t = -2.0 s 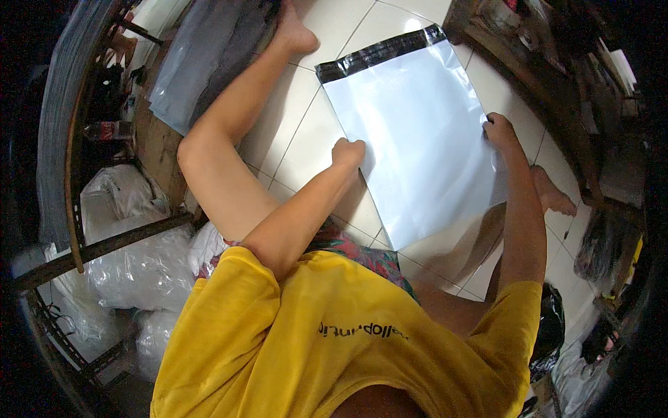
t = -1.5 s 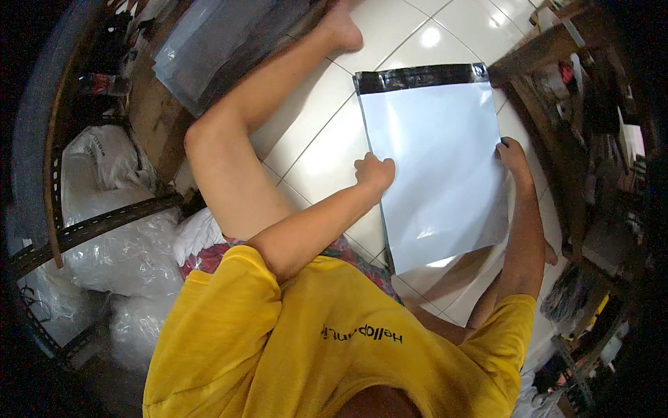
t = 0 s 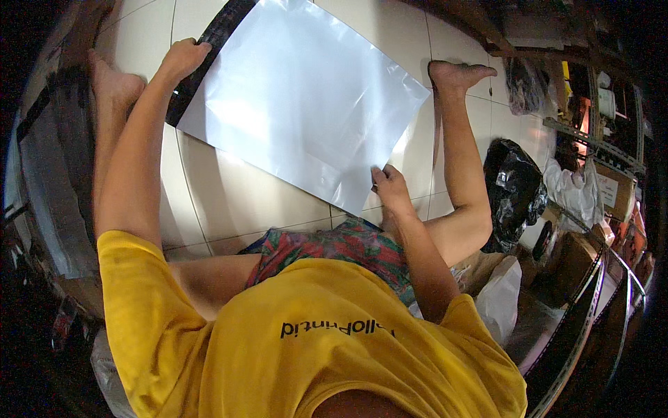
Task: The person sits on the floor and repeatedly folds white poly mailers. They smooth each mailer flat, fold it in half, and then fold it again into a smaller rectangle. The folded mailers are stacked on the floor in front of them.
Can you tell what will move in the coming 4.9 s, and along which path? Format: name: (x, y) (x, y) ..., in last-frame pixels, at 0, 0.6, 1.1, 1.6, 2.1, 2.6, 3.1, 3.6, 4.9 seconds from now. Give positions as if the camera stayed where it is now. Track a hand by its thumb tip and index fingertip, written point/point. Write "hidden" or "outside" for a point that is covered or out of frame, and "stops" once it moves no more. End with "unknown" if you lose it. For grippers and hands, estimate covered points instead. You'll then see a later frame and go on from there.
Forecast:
stack of white poly mailers with black flaps: (295, 104) (302, 99) (297, 95) (301, 93) (295, 98) (302, 98) (306, 86) (304, 100) (284, 87)
left hand: (207, 45)/(195, 51) (215, 40)/(198, 35) (354, 221)/(370, 186) (341, 215)/(352, 191) (342, 218)/(357, 194) (343, 216)/(358, 192) (379, 179)/(385, 144) (333, 46)/(322, 12) (374, 89)/(374, 78)
right hand: (374, 168)/(372, 171) (383, 160)/(388, 154) (382, 134)/(377, 123) (350, 156)/(346, 133) (352, 136)/(357, 97) (379, 96)/(398, 67) (357, 101)/(388, 72) (362, 105)/(392, 77) (374, 94)/(398, 75)

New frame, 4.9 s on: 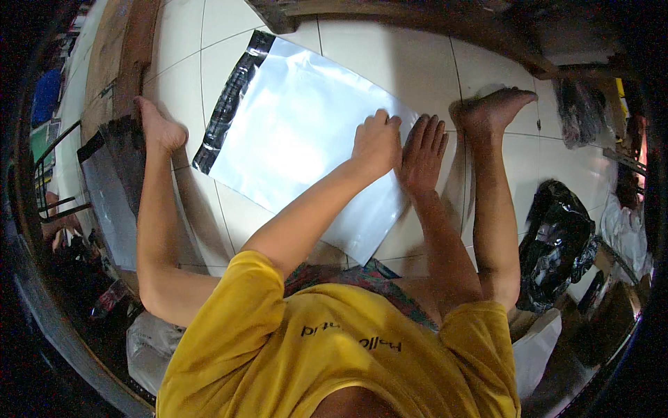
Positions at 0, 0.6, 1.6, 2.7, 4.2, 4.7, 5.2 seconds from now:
stack of white poly mailers with black flaps: (308, 141) (313, 150) (318, 151) (315, 145) (315, 139) (331, 171) (332, 169)
left hand: (396, 138)/(397, 125) (299, 65)/(293, 55) (308, 94)/(299, 74) (257, 149)/(253, 135) (232, 88)/(233, 90) (262, 164)/(267, 163) (272, 165)/(277, 164)
right hand: (398, 142)/(423, 120) (391, 145)/(422, 121) (367, 191)/(398, 165) (340, 218)/(368, 190) (389, 180)/(396, 180) (407, 168)/(419, 157) (395, 169)/(420, 137)

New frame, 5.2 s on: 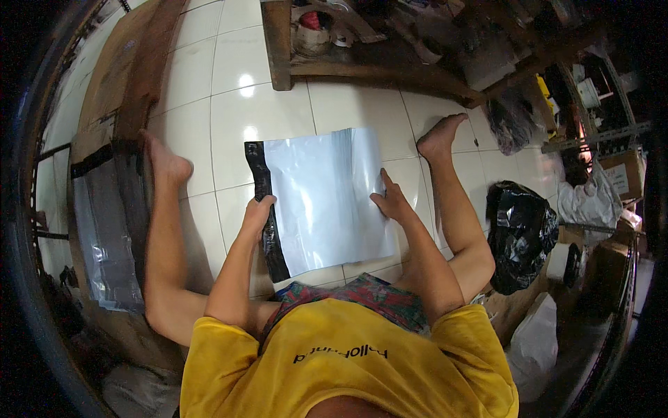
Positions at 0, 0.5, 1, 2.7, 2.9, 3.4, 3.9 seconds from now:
stack of white poly mailers with black flaps: (322, 201) (321, 199) (309, 206) (295, 186) (291, 163) (306, 158) (330, 166)
left hand: (273, 197)/(275, 199) (282, 200)/(285, 203) (281, 201)/(288, 207) (321, 218)/(269, 181) (324, 216)/(283, 176) (330, 218)/(272, 172) (328, 212)/(270, 168)
right hand: (371, 196)/(386, 169) (364, 189)/(372, 167) (328, 207)/(348, 179) (240, 206)/(233, 87) (230, 221)/(205, 109) (238, 197)/(215, 85) (218, 124)/(215, 37)

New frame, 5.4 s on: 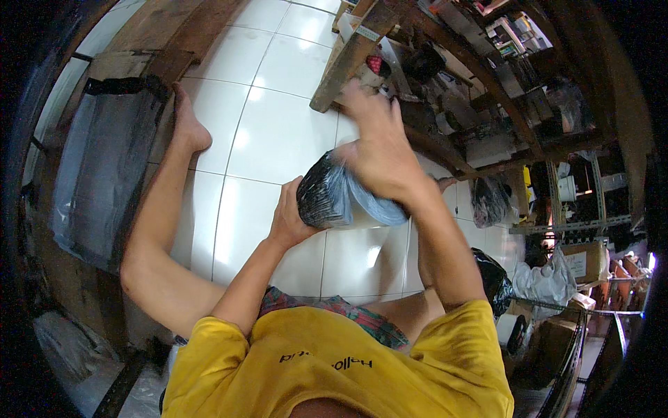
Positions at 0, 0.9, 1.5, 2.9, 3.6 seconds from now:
stack of white poly mailers with black flaps: (350, 195) (359, 189) (353, 211) (327, 218) (315, 216)
left hand: (330, 225)/(302, 177) (310, 209)/(303, 185) (309, 236)/(306, 214) (265, 194)/(260, 198) (253, 174)/(245, 178)
right hand: (343, 146)/(353, 86) (405, 224)/(434, 197) (329, 227)/(353, 220) (379, 237)/(389, 229) (380, 223)/(385, 226)

